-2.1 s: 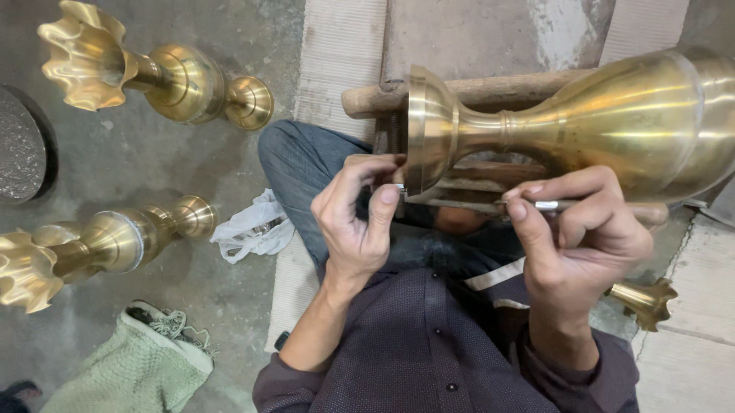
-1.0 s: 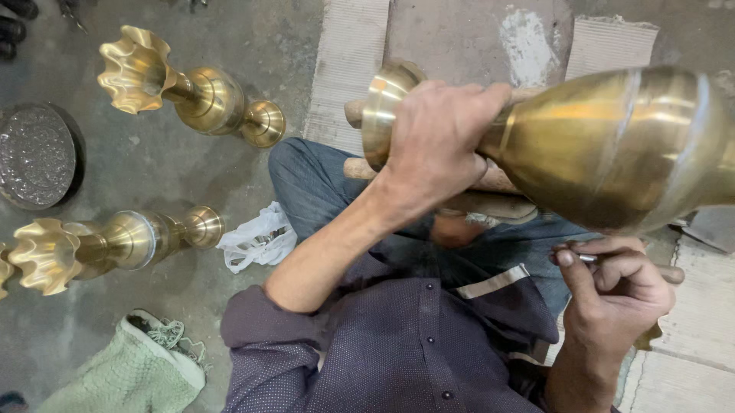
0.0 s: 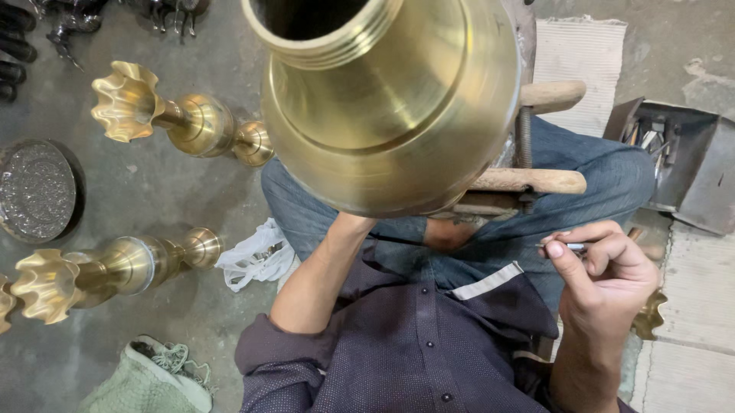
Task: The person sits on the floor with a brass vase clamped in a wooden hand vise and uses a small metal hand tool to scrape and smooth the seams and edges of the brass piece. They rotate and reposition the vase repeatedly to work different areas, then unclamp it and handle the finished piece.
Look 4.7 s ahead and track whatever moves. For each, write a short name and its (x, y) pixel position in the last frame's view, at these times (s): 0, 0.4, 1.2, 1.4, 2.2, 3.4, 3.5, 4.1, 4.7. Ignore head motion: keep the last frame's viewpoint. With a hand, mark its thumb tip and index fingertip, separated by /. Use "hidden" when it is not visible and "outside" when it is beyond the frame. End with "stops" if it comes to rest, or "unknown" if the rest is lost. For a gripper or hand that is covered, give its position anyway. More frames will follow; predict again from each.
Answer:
large brass vase with threaded neck: (388, 109) (375, 117) (555, 109) (538, 130) (524, 104) (535, 100) stops
metal scraper with wooden handle: (580, 247) (580, 242) (570, 248) (561, 253) (494, 148) (470, 125) stops
left hand: (443, 165)/(428, 134) (433, 171)/(420, 137) (448, 130)/(450, 100) (472, 134)/(478, 116) (416, 163)/(369, 118) (416, 164)/(404, 158) stops
right hand: (556, 242)/(589, 280) (555, 238)/(588, 275) (540, 249)/(575, 283) (529, 252)/(567, 287) (464, 146)/(498, 168) (439, 121)/(461, 138) (440, 122)/(461, 140) (437, 116)/(468, 150) (436, 119)/(468, 155)

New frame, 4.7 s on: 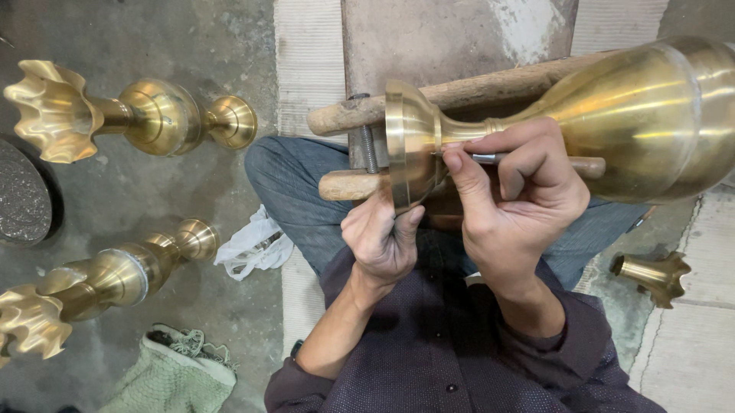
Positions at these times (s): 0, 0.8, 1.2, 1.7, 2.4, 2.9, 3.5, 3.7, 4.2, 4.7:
left hand: (424, 201)/(409, 181) (420, 197)/(414, 198) (421, 200)/(402, 171) (418, 199)/(409, 205) (419, 202)/(407, 181) (409, 191)/(392, 221) (413, 202)/(399, 217) (407, 192)/(393, 218) (413, 203)/(404, 192) (405, 188)/(395, 206)
right hand: (451, 147)/(495, 198) (450, 153)/(502, 205) (452, 146)/(495, 200) (449, 153)/(500, 208) (450, 151)/(500, 202) (449, 157)/(502, 208) (448, 156)/(503, 211) (448, 163)/(502, 216) (448, 157)/(496, 209) (448, 160)/(502, 214)

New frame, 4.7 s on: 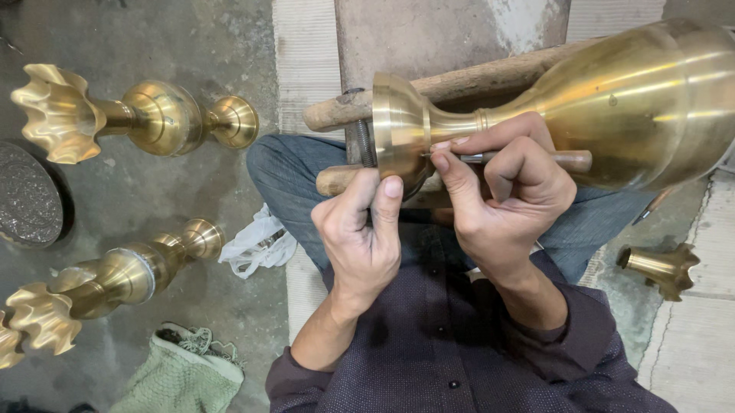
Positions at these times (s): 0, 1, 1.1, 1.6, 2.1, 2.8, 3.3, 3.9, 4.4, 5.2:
left hand: (394, 178)/(386, 197) (397, 181)/(393, 192) (396, 201)/(397, 186) (395, 181)/(383, 211) (408, 193)/(395, 199) (403, 192)/(394, 199) (395, 184)/(387, 204) (407, 193)/(400, 180) (396, 174)/(384, 198) (393, 184)/(380, 210)

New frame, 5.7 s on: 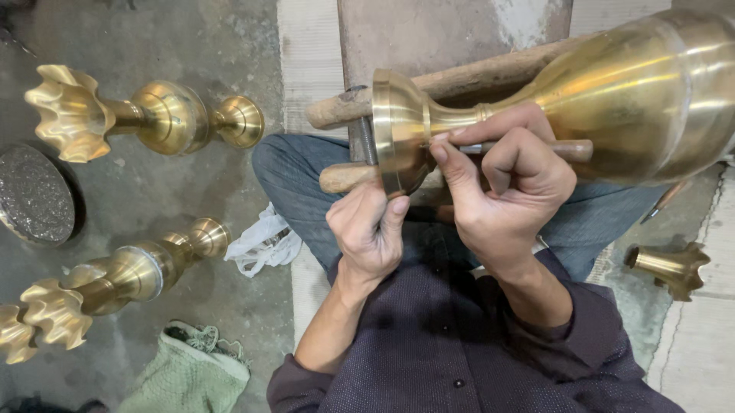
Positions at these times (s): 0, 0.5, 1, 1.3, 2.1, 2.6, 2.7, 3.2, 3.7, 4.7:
metal scraper with wooden handle: (489, 147) (488, 150) (488, 149) (487, 148) (549, 208) (554, 230) (566, 224) (542, 207) (490, 143) (489, 146)
left hand: (410, 187)/(394, 199) (398, 166)/(378, 198) (405, 190)/(394, 200) (393, 176)/(386, 199) (393, 169)/(387, 186) (395, 183)/(389, 186) (403, 193)/(394, 182) (407, 190)/(401, 180) (408, 191)/(389, 207) (411, 190)/(402, 178)
right hand: (435, 141)/(490, 193) (434, 145)/(489, 197) (437, 141)/(490, 190) (434, 145)/(490, 198) (489, 202)/(542, 244) (507, 229)/(545, 254) (521, 222)/(558, 249) (484, 208)/(511, 227) (444, 139)/(470, 152) (440, 142)/(481, 186)

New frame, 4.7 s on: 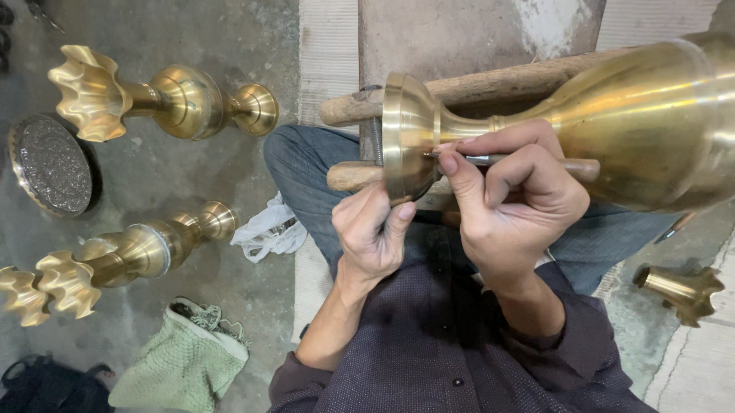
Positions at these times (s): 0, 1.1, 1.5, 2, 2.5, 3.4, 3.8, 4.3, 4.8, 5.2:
metal scraper with wooden handle: (498, 161) (500, 157) (499, 160) (499, 157) (500, 160) (533, 170) (502, 155) stops
left hand: (416, 197)/(408, 184) (408, 198)/(404, 194) (407, 196)/(391, 213) (403, 192)/(397, 197) (409, 195)/(398, 205) (405, 197)/(399, 195) (408, 195)/(400, 194) (410, 194)/(399, 199) (401, 183)/(390, 205) (410, 198)/(404, 184)
right hand: (448, 152)/(486, 200) (447, 149)/(491, 205) (446, 148)/(497, 212) (447, 148)/(496, 204) (447, 150)/(499, 209) (480, 151)/(517, 198) (452, 146)/(480, 187) (446, 144)/(492, 203) stops

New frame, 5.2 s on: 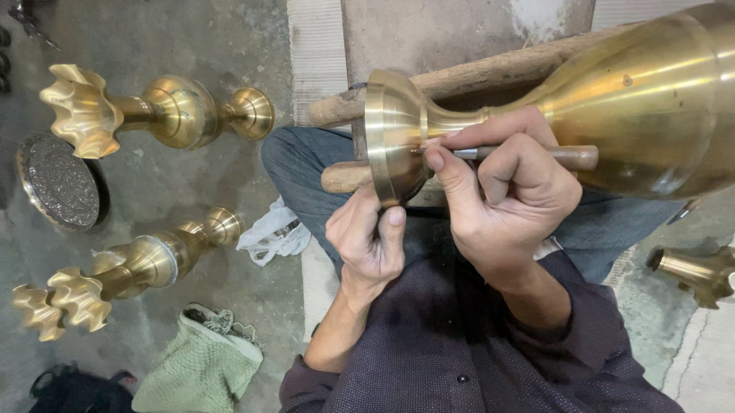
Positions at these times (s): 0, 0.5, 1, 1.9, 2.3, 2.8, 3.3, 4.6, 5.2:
left hand: (401, 200)/(396, 186) (402, 196)/(396, 191) (395, 195)/(393, 186) (391, 184)/(385, 200) (407, 197)/(394, 204) (394, 188)/(378, 217) (393, 200)/(388, 194) (403, 200)/(394, 202) (391, 187)/(387, 204)

